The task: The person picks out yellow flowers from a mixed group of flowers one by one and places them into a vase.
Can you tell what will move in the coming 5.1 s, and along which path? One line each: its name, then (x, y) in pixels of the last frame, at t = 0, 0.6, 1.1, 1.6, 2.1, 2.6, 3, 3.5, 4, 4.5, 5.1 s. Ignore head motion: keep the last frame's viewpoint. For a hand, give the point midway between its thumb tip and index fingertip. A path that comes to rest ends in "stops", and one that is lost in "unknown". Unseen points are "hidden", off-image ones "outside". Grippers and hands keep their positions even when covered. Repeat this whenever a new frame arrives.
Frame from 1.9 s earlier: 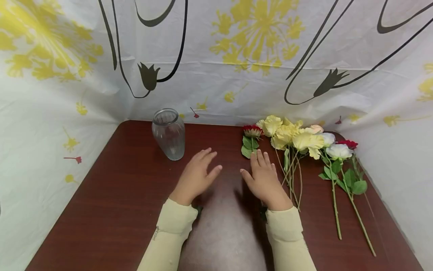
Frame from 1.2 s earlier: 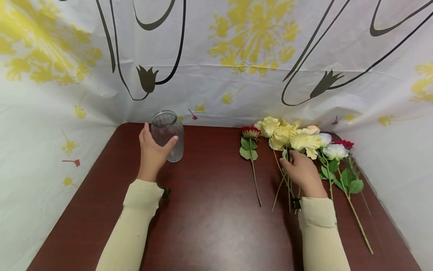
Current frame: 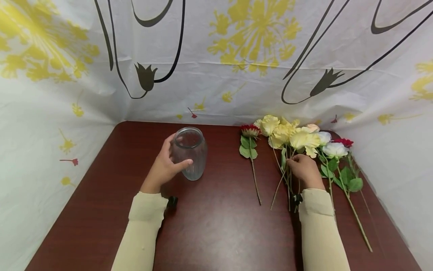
yellow flower with green leaf: (302, 142) (295, 137) (304, 133) (314, 118) (319, 116) (325, 112) (296, 115) (266, 116) (252, 124) (214, 122) (214, 122)
right hand: (293, 163) (292, 159) (291, 151) (287, 141) (277, 132) (277, 117) (255, 118) (230, 129) (220, 138) (219, 150) (266, 148)

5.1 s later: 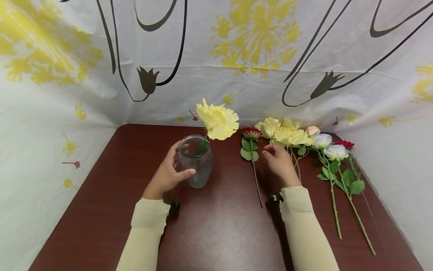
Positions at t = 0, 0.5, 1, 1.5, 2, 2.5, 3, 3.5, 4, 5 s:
yellow flower: (269, 128) (269, 128) (269, 129) (271, 117) (276, 112) (286, 111) (289, 113) (297, 112) (309, 115) (288, 118)
right hand: (268, 150) (279, 152) (278, 151) (274, 142) (273, 143) (271, 145) (265, 148) (264, 146) (263, 143) (238, 132)

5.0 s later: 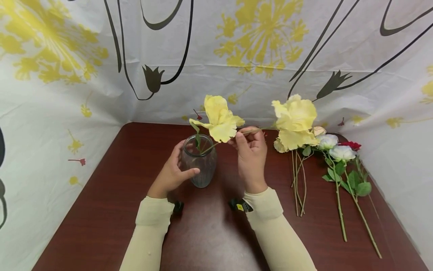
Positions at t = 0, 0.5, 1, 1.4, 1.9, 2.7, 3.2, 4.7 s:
yellow flower: (294, 118) (264, 123) (265, 117) stops
yellow flower: (295, 139) (295, 139) (295, 139) (295, 139) (295, 139) (292, 139) (293, 139) (332, 117)
right hand: (243, 131) (221, 139) (232, 154) (285, 148) (302, 161) (294, 163) (288, 164) (305, 139)

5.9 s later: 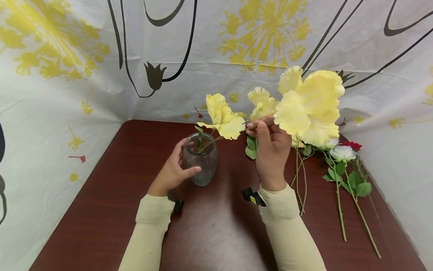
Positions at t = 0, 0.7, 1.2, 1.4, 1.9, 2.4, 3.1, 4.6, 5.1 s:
yellow flower: (309, 110) (267, 115) (254, 116) (249, 116) (244, 115) stops
yellow flower: hidden (300, 130) (300, 130) (300, 130) (300, 130) (300, 130) (300, 130) (289, 128) (288, 124)
yellow flower: hidden (290, 139) (290, 139) (290, 139) (290, 139) (290, 139) (290, 139) (278, 140) (275, 139)
right hand: (260, 122) (235, 126) (230, 130) (227, 129) (230, 145) (264, 152) (306, 161) (296, 165) (301, 165)

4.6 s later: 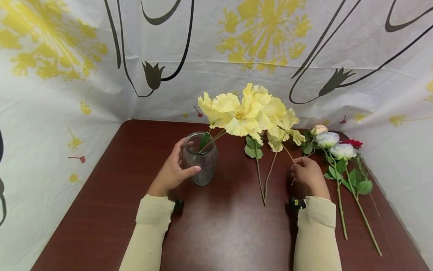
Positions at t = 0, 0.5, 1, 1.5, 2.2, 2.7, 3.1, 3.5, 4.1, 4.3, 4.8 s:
yellow flower: (289, 126) (288, 123) (282, 130) (283, 130) (280, 129) (290, 125) (326, 110) (350, 112) (362, 105) (388, 103) (389, 89)
yellow flower: (277, 139) (275, 138) (269, 142) stops
right hand: (296, 163) (301, 163) (299, 164) (277, 159) (273, 157) (276, 155) (293, 143) (310, 138) (306, 131) (316, 123) (304, 110)

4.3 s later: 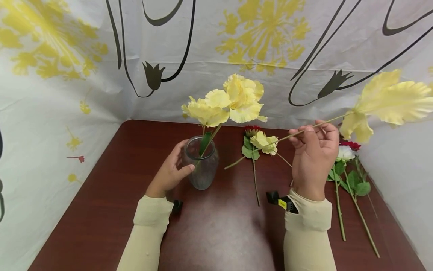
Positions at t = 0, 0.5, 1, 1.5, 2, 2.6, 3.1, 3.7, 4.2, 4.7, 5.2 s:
yellow flower: (385, 104) (385, 90) (317, 97) (274, 101) (245, 101) (243, 122) stops
yellow flower: (265, 143) (265, 143) (265, 143) (265, 143) (265, 143) (265, 143) (265, 143) (271, 143) (277, 124) (292, 107) (352, 97)
right hand: (315, 123) (303, 110) (257, 121) (232, 132) (220, 144) (265, 145) (281, 150) (285, 157) (287, 146) (290, 137) (308, 130)

